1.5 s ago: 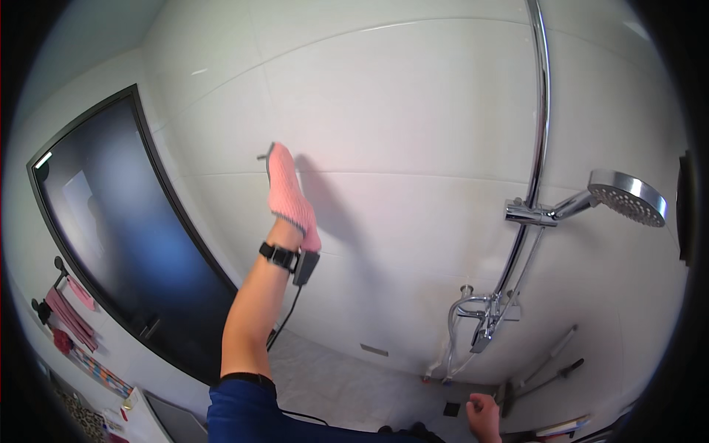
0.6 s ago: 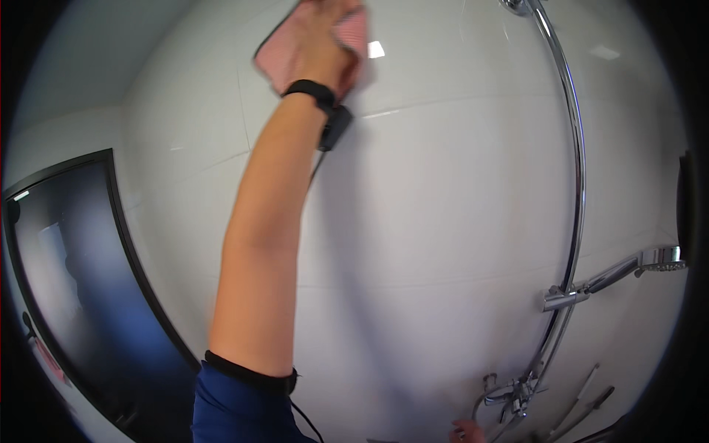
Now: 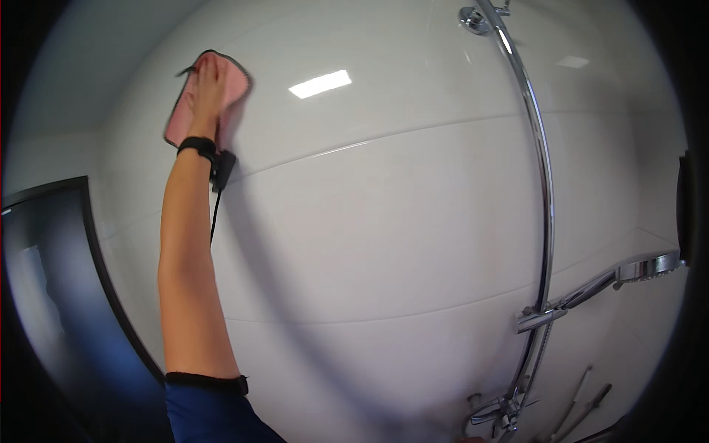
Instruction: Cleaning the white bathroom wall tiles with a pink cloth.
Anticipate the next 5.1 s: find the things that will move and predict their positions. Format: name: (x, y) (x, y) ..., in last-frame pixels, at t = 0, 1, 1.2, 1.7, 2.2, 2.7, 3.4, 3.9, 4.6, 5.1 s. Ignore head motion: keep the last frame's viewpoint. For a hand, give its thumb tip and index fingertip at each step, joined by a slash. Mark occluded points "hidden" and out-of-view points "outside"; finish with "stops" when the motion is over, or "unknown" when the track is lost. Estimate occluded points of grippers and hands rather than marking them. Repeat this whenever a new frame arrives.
pink cloth with gray trim: (208, 102) (357, 60) (356, 83) (357, 94) (390, 104) (405, 342) (445, 358) (479, 311) (444, 373) (444, 427)
left hand: (226, 76)/(213, 60) (377, 34)/(365, 9) (375, 49)/(367, 32) (363, 60)/(360, 39) (426, 87)/(417, 43) (425, 357)/(437, 340) (460, 365)/(473, 352) (425, 425)/(441, 407) outside outside
right hand: outside outside outside outside outside outside (428, 439)/(429, 425) (456, 322)/(473, 300) (420, 382)/(438, 363) (446, 430)/(450, 406)

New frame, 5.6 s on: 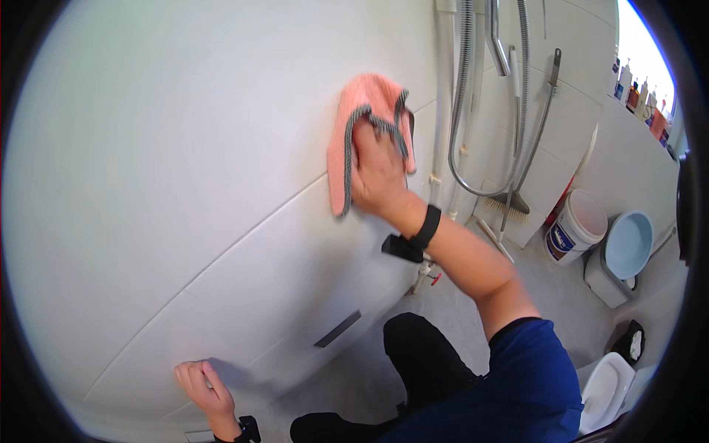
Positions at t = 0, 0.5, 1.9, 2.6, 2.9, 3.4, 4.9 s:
pink cloth with gray trim: (369, 133) (396, 30) (374, 110) (275, 190) (148, 41) (206, 211) (32, 253)
left hand: (205, 367)/(208, 370) (212, 373)/(211, 376) (244, 395)/(229, 386) (283, 409)/(274, 403) (282, 407)/(274, 401) (287, 406)/(279, 399) unknown
right hand: (341, 152)/(347, 120) (366, 22)/outside (349, 123)/(360, 91) (252, 226)/(253, 200) unknown

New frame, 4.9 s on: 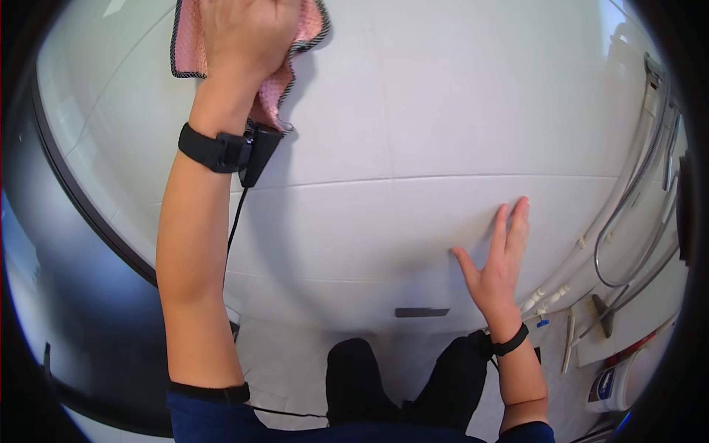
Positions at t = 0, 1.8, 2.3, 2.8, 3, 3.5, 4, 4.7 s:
pink cloth with gray trim: (253, 47) hidden (290, 100) (355, 171) (327, 47) (366, 167) (370, 138) (324, 105)
right hand: (465, 248)/(508, 205) (459, 248)/(493, 199) (464, 252)/(501, 208) (469, 218)/(502, 161) (466, 220)/(501, 159) (476, 225)/(505, 163) (473, 229)/(500, 166) (466, 196)/(486, 123)

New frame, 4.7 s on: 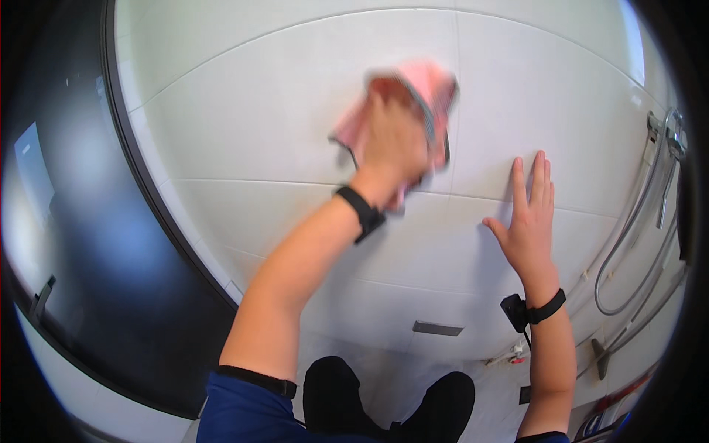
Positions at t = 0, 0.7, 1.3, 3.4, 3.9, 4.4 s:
pink cloth with gray trim: (399, 124) (351, 61) (296, 160) (171, 138) (204, 198) (380, 237)
left hand: (437, 126)/(423, 105) (386, 46)/(382, 37) (326, 145)/(312, 124) (175, 113)/(164, 103) (196, 175)/(183, 171) (404, 253)/(401, 241)
right hand: (497, 217)/(520, 158) (504, 232)/(520, 168) unknown

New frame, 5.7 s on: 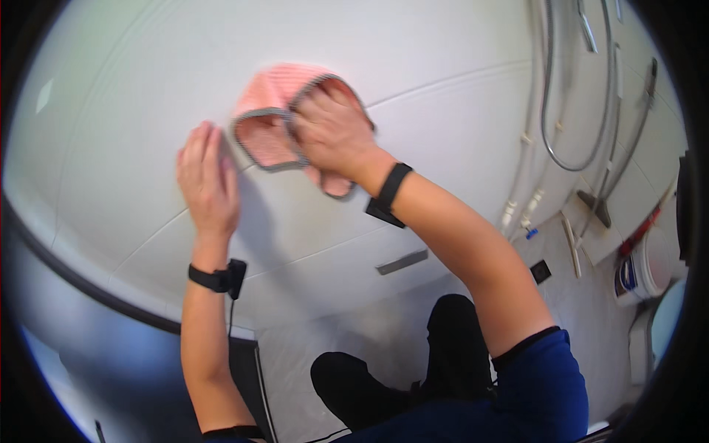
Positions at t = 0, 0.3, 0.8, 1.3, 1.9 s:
pink cloth with gray trim: (299, 122) (361, 143) (425, 126) (475, 167) (463, 202)
left hand: (222, 162)/(217, 130) (217, 175)/(197, 144) (211, 177)/(191, 146) unknown
right hand: (288, 132)/(293, 121) (346, 155)/(349, 131) (395, 138)/(413, 109) (452, 163)/(486, 151) (438, 187)/(463, 182)

